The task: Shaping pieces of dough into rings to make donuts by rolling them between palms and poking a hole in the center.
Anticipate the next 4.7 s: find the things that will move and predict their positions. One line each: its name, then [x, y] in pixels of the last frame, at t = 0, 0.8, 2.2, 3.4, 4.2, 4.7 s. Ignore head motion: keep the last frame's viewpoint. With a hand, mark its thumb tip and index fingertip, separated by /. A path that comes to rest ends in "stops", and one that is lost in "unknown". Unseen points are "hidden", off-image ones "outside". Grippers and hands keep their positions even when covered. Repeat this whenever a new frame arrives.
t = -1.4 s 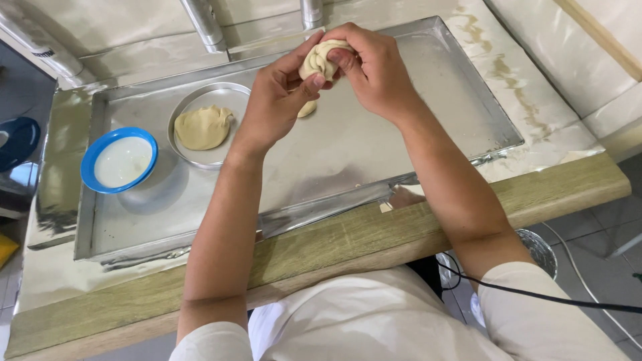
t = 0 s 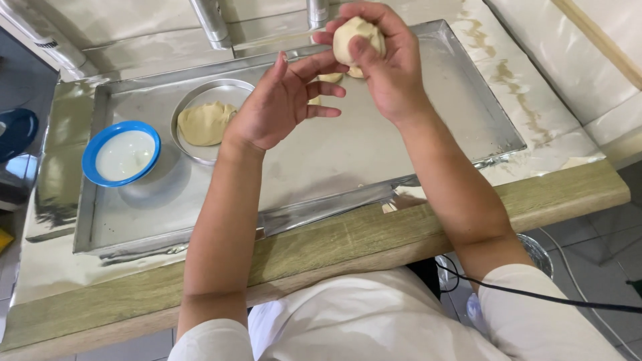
pale dough ball: [357, 41] [346, 55] [359, 41] [337, 53] [315, 105] [353, 99]
left hand: [281, 54]/[342, 58] [336, 68]/[282, 3] [339, 76]/[341, 35] [325, 68]/[327, 32] [293, 79]/[286, 12] [358, 111]/[333, 43]
right hand: [353, 41]/[343, 15] [361, 28]/[324, 19] [351, 40]/outside [381, 49]/outside [331, 70]/[276, 56] [378, 34]/[347, 1]

